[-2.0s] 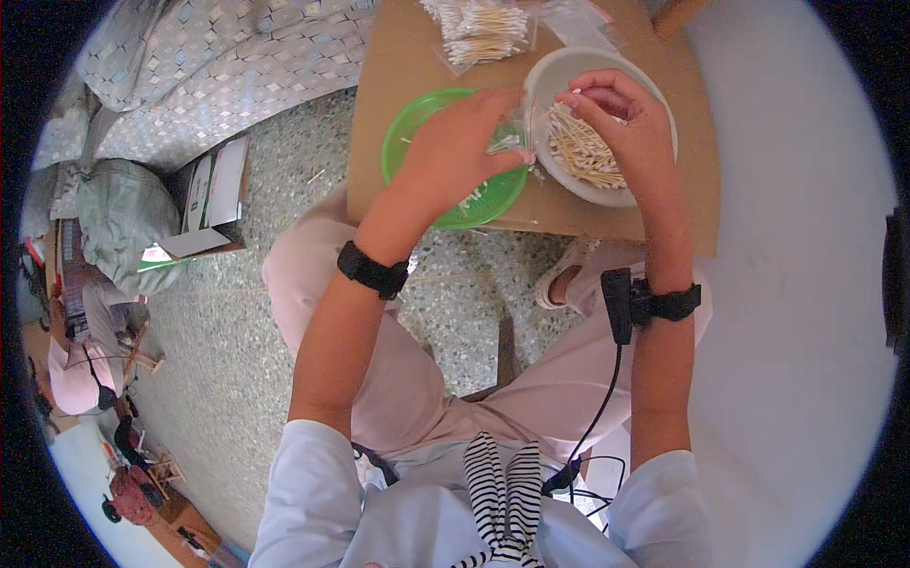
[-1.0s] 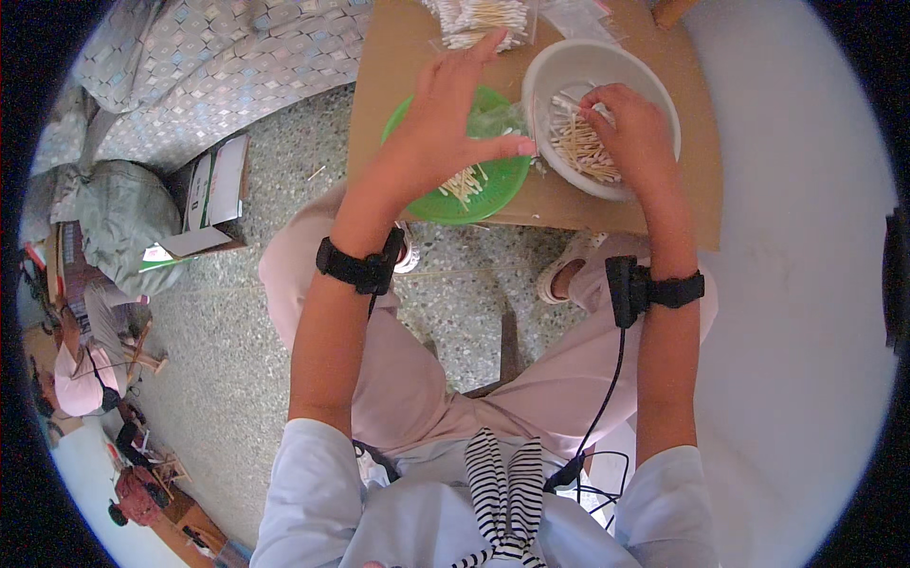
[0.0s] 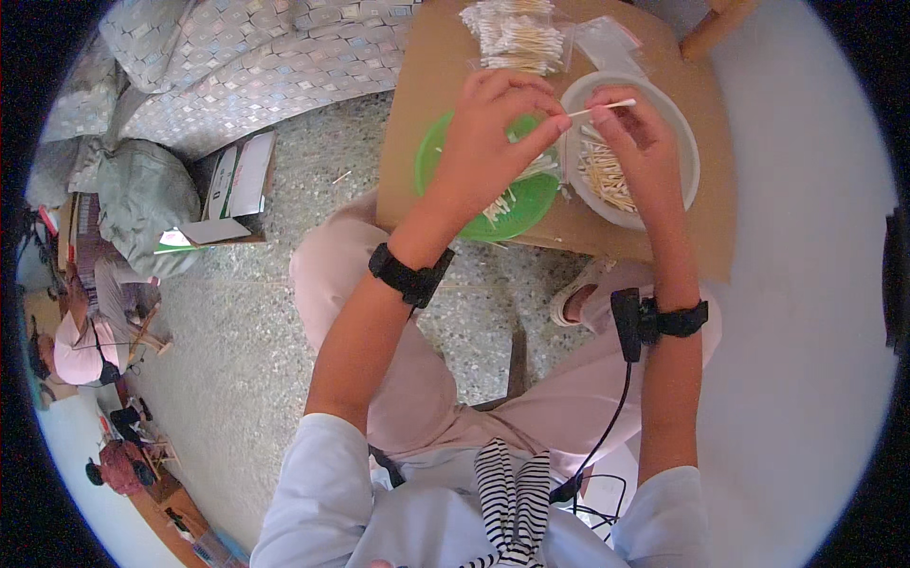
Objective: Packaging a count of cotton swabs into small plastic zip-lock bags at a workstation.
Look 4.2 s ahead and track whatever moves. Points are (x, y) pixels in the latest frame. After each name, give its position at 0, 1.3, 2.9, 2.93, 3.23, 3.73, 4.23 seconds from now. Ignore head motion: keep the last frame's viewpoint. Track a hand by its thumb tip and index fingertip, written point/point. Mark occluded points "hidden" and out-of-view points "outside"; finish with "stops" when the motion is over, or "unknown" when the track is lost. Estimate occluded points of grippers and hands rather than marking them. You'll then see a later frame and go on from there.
wooden cotton swab: hidden hidden (548, 102) (547, 103) (545, 96) (565, 107) (569, 146)
left hand: (563, 133)/(552, 115) (465, 147)/(465, 138) (525, 111)/(519, 103) (525, 110)/(519, 101) (523, 101)/(520, 89) (541, 135)/(535, 82) (540, 181)/(536, 123)
right hand: (584, 115)/(585, 104) (611, 126)/(608, 118) (584, 112)/(584, 100) (578, 117)/(578, 105) (579, 121)/(578, 106) (604, 115)/(592, 103) (599, 147)/(593, 130)

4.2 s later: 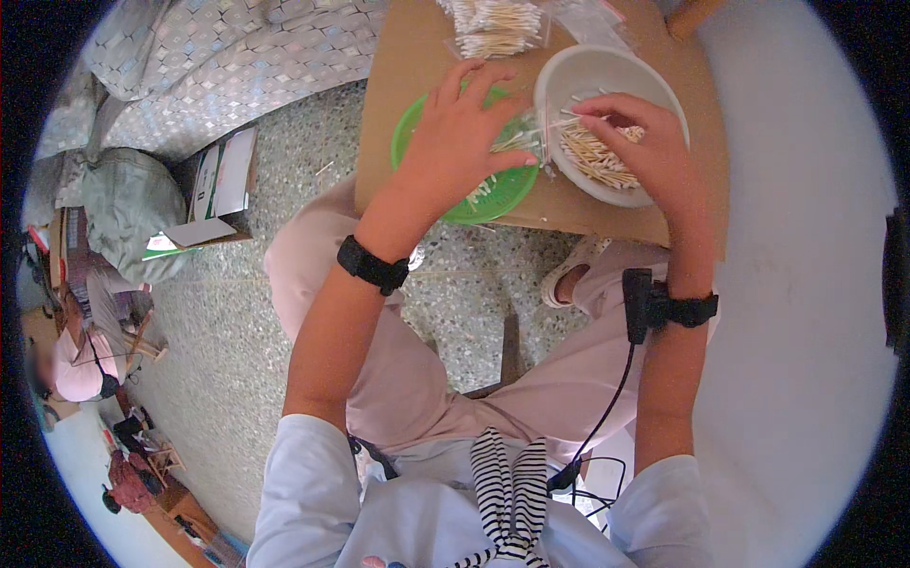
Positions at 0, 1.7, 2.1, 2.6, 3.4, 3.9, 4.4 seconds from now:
small clear zip-lock bag with swabs: (522, 136) (513, 138) (513, 138) (513, 138) (524, 139) (521, 131) (497, 141)
wooden cotton swab: hidden (577, 81) (602, 67) (555, 77) (566, 127) (550, 122) hidden
left hand: (525, 160)/(519, 102) (549, 128)/(543, 103) (529, 95)/(519, 81) (527, 93)/(522, 74) (533, 161)/(528, 111) (524, 153)/(515, 111) (523, 180)/(533, 93)
right hand: (586, 123)/(579, 107) (574, 95)/(571, 87) (590, 80)/(587, 74) (583, 91)/(576, 75) (594, 126)/(589, 121) (574, 127)/(574, 116) (595, 154)/(593, 133)

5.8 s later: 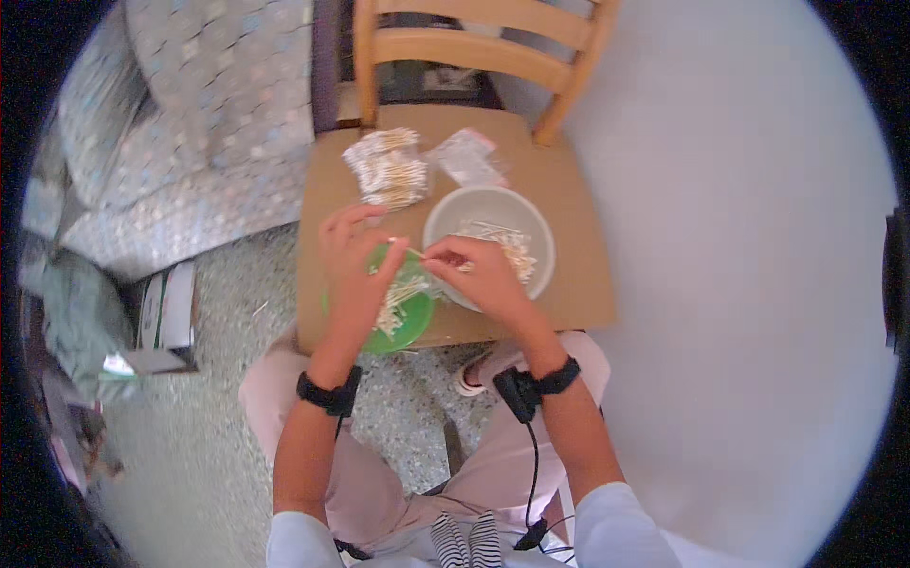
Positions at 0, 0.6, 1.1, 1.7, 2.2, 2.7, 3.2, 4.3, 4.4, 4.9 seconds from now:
small clear zip-lock bag with swabs: (412, 287) (412, 287) (412, 287) (416, 273) (412, 267) (420, 265) (424, 262) (438, 264) (438, 264) (435, 253)
wooden cotton swab: (412, 251) (460, 231) (492, 229) (444, 246) (441, 243) (429, 253) hidden hidden hidden hidden
left hand: (409, 249)/(402, 242) (400, 254)/(396, 232) (428, 281)/(421, 230) (435, 277)/(418, 220) (429, 277)/(411, 223) (435, 278)/(416, 216) (422, 276)/(417, 223) (440, 281)/(444, 255) (430, 282)/(435, 257) (436, 269)/(440, 243)
right hand: (433, 259)/(433, 253) (478, 232)/(472, 224) (494, 237)/(490, 232) (461, 246)/(456, 241) (458, 242)/(454, 236) (441, 264)/(439, 249) (496, 263)/(490, 242) (495, 233)/(499, 222) (489, 237)/(492, 225) (485, 235)/(492, 226)

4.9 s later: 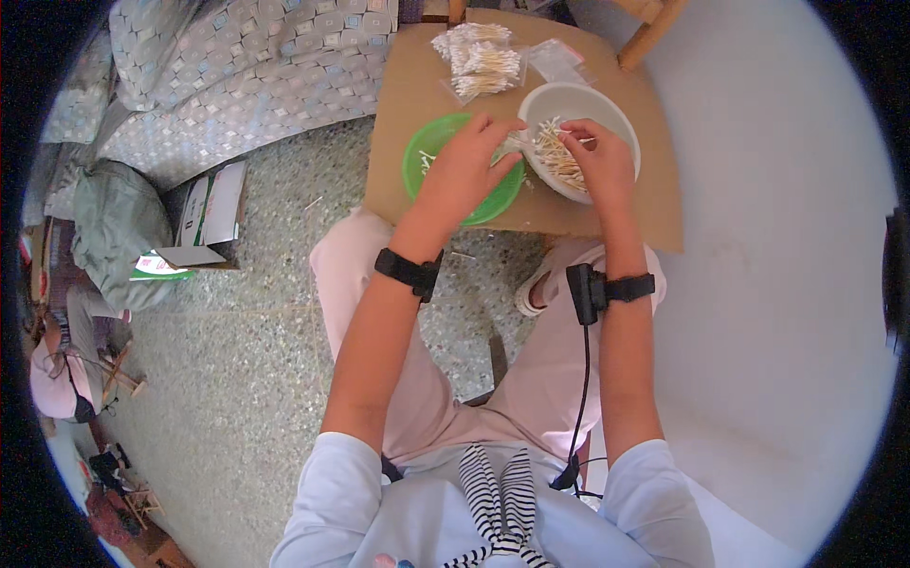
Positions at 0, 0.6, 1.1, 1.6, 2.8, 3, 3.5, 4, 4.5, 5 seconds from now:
small clear zip-lock bag with swabs: (513, 143) (512, 155) (508, 150) (513, 144) (526, 153) (530, 147) (513, 157) (510, 166) (508, 172) (505, 163)
left hand: (513, 160)/(519, 134) (509, 142)/(512, 117) (505, 129)/(507, 109) (494, 120)/(496, 111) (512, 138)/(502, 130) (523, 151)/(513, 130) (506, 143)/(499, 133) (502, 153)/(512, 144) (503, 167)/(514, 162) (496, 146)/(520, 127)
right hand: (562, 138)/(568, 133) (546, 143)/(531, 125) (546, 132)/(533, 119) (535, 139)/(533, 127) (528, 135)/(520, 131) (534, 126)/(523, 120) (532, 141)/(532, 136) (538, 145)/(533, 151) (529, 163)/(535, 162) (564, 132)/(567, 136)

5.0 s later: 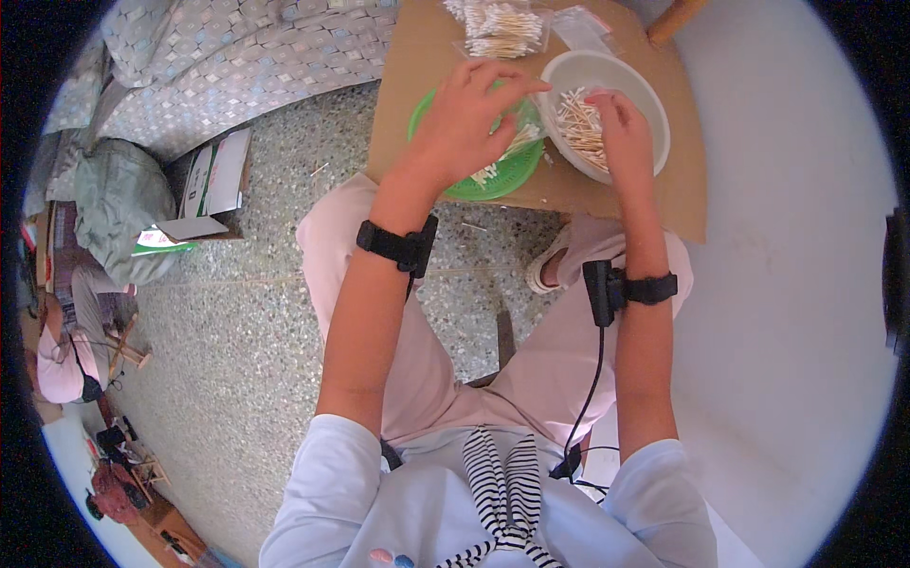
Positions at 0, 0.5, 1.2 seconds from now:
wooden cotton swab: hidden (578, 101) (557, 83)
left hand: (513, 114)/(541, 96) (556, 131)/(551, 111) (530, 93)/(524, 79)
right hand: (587, 104)/(590, 108) (596, 81)/(588, 61) (576, 91)/(573, 82)

